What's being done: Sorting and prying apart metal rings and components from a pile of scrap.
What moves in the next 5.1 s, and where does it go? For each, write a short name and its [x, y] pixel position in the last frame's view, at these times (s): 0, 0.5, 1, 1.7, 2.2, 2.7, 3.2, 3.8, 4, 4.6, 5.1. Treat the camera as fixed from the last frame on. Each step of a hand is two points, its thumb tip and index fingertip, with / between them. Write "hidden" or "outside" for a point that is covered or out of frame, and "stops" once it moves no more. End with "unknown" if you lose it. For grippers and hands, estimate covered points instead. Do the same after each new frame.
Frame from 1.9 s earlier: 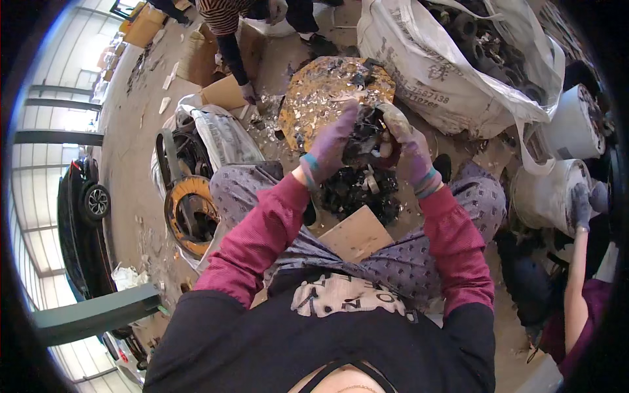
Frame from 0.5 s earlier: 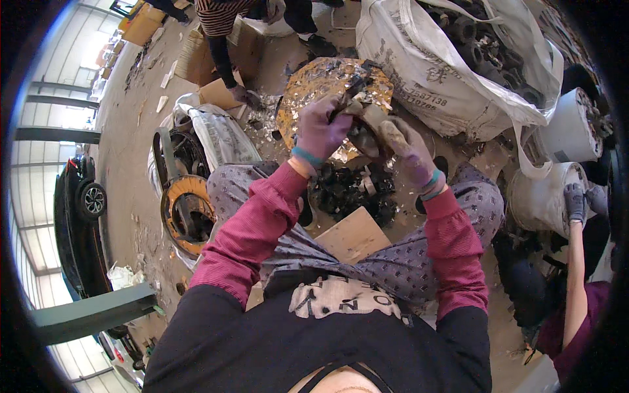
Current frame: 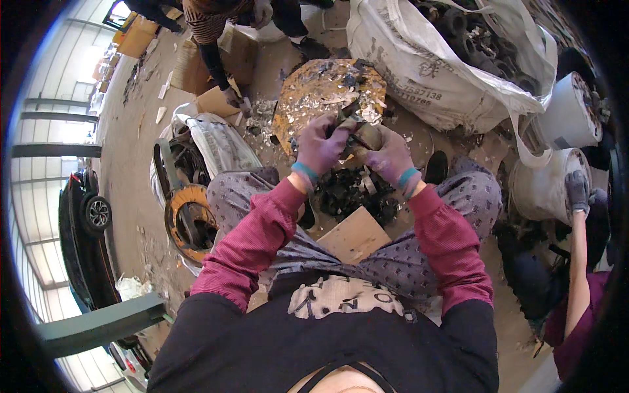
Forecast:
thick metal ring: [366, 135] [370, 137] [374, 122] [375, 133] [372, 128] [411, 104] [398, 120] [389, 126] [384, 124] [384, 133] [388, 126]
crumpled black plastic wrap: [344, 123] [353, 119] [340, 128] [349, 106] [337, 118] [253, 108] [330, 158] hidden hidden hidden hidden
black plastic strip: hidden hidden hidden hidden hidden hidden hidden [378, 115] [370, 114] [364, 125] [372, 116]
left hand: [350, 128]/[349, 127] [362, 123]/[359, 126] [339, 125]/[334, 108] [362, 117]/[352, 114] [344, 114]/[349, 117] [254, 104]/[254, 90] [340, 171]/[339, 155] [365, 125]/[345, 120] [379, 127]/[361, 119] [363, 131]/[355, 133] [380, 127]/[356, 104]
right hand: [356, 152]/[360, 138] [368, 148]/[373, 129] [364, 139]/[364, 124] [376, 149]/[379, 125] [378, 144]/[377, 126] [410, 129]/[408, 116] [405, 127]/[396, 121] [391, 134]/[388, 115] [376, 141]/[380, 115] [388, 138]/[381, 122] [391, 130]/[385, 110]

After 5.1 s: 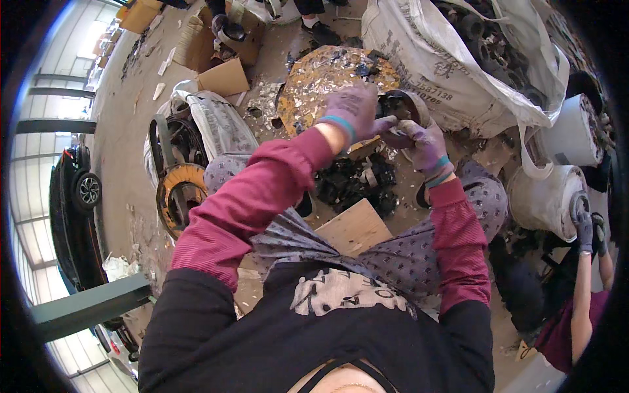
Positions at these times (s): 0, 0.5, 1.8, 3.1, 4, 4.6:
thick metal ring: [402, 119] [396, 134] [402, 108] [423, 113] stops
black plastic strip: [386, 106] [382, 122] [355, 80] [346, 175] hidden hidden
thin brown ring: hidden hidden [402, 107] [423, 113] stops
left hand: [394, 119]/[370, 93] [383, 125]/[365, 122] [347, 68]/[352, 59] [349, 191]/[355, 173] [345, 178]/[345, 152] [349, 181]/[348, 174]
right hand: [405, 123]/[400, 102] [402, 134]/[401, 117] [402, 123]/[399, 108] [416, 127]/[415, 113] [414, 132]/[420, 120] [419, 125]/[416, 117]

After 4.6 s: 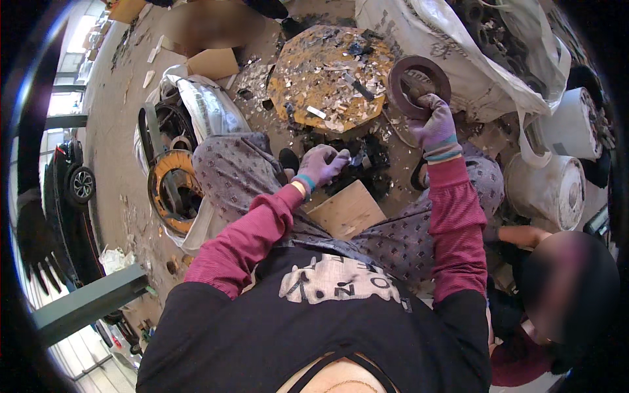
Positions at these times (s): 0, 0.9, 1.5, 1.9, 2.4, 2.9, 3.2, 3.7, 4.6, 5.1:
thick metal ring: [419, 87] [398, 92] [383, 100] [373, 96] [374, 112] [353, 96] [335, 101] [305, 100] [318, 83] [316, 88]
thin brown ring: [419, 87] [398, 92] [370, 95] [345, 76] [263, 84] [264, 78] stops
left hand: [340, 162]/[338, 154] [363, 149]/[359, 113] [370, 131]/[370, 115] [337, 98]/[341, 92] [228, 82]/[226, 74] [247, 41]/[247, 44] [312, 96]/[327, 103] [290, 95]/[294, 98] [310, 86]/[314, 72] [307, 82]/[305, 84]
right hand: [413, 104]/[409, 95] [406, 99]/[403, 88] [394, 92]/[380, 85] [401, 88]/[380, 80] [390, 97]/[377, 100] [375, 86]/[359, 86] [372, 86]/[348, 83] [332, 95]/[325, 93] [358, 76]/[364, 68] [358, 89]/[350, 72]

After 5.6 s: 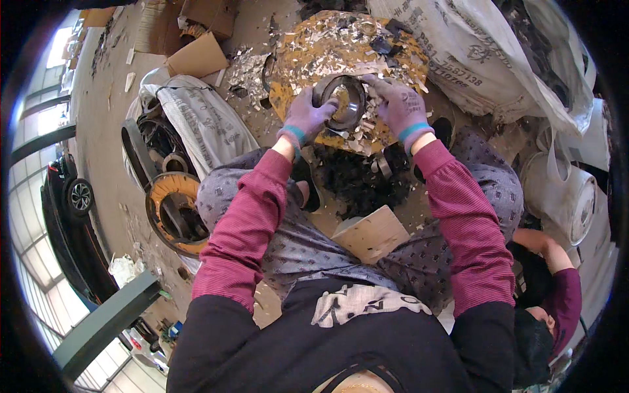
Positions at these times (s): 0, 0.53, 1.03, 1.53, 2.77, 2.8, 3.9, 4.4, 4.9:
thick metal ring: [340, 102] [350, 96] [348, 92] [356, 99] [356, 107] [356, 101] [358, 97] stops
left hand: [337, 104]/[321, 96] [354, 90]/[337, 77] [351, 89]/[330, 74] [352, 91]/[338, 78] [351, 96]/[340, 84] [352, 91]/[340, 78] [348, 91]/[335, 76] [351, 87]/[337, 77] [353, 87]/[337, 76]
right hand: [385, 104]/[367, 78] [387, 93]/[381, 84] [383, 91]/[367, 70] [392, 96]/[388, 83] [389, 97]/[383, 87] [391, 94]/[385, 85] [385, 105]/[387, 94] [394, 92]/[392, 84] [392, 97]/[395, 94]

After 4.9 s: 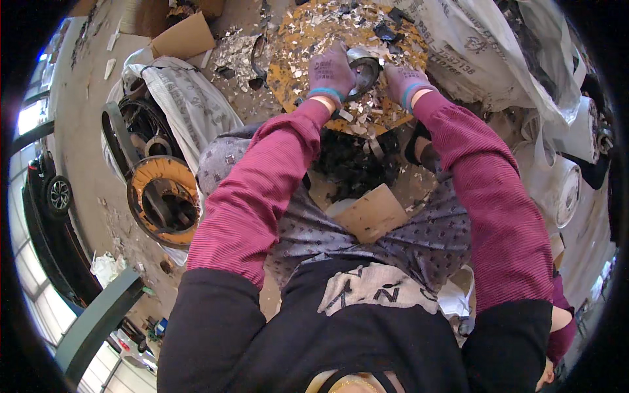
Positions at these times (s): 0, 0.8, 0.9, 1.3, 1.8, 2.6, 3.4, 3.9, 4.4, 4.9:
thick metal ring: [361, 73] [362, 73] [368, 71] [348, 76] [361, 64] [360, 65] [360, 81] [356, 62] [344, 61] [349, 79]
left hand: [356, 66]/[341, 54] [358, 71]/[341, 54] [364, 70]/[346, 54] [342, 69]/[326, 59] [365, 79]/[339, 51] [371, 69]/[345, 62] [367, 71]/[347, 62] [359, 69]/[349, 49] [351, 66]/[334, 51] [348, 71]/[333, 58]
right hand: [393, 78]/[395, 76] [399, 83]/[395, 74] [402, 85]/[399, 76] [380, 94]/[382, 83] [397, 78]/[394, 68] [396, 83]/[393, 75] [396, 71]/[392, 64] [386, 73]/[388, 66] [381, 72]/[380, 61] [381, 67]/[376, 59]

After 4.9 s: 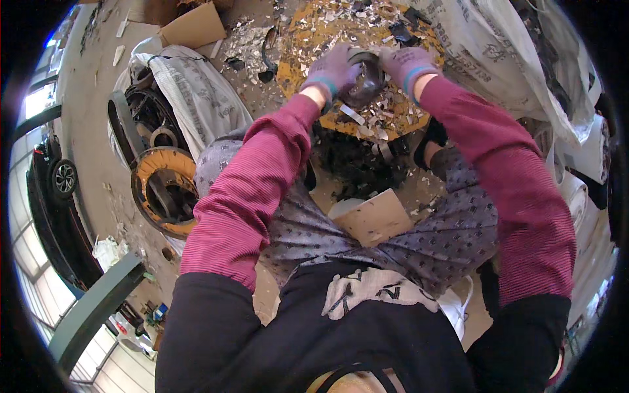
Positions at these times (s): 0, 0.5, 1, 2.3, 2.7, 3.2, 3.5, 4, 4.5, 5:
thick metal ring: [362, 79] [364, 70] [371, 64] [364, 65] [370, 62] [363, 79] [363, 79] [362, 80] [362, 67] [363, 69]
left hand: [360, 70]/[345, 55] [361, 68]/[346, 50] [371, 68]/[358, 52] [364, 67]/[348, 50] [370, 72]/[346, 55] [368, 74]/[355, 59] [362, 74]/[347, 60] [363, 70]/[349, 55] [359, 67]/[348, 51] [356, 70]/[348, 56]
right hand: [395, 68]/[390, 59] [398, 63]/[396, 57] [405, 74]/[406, 68] [383, 82]/[388, 81] [405, 78]/[401, 64] [400, 79]/[401, 72] [382, 96]/[385, 95] [400, 83]/[399, 74] [379, 86]/[378, 90] [376, 84]/[375, 93]

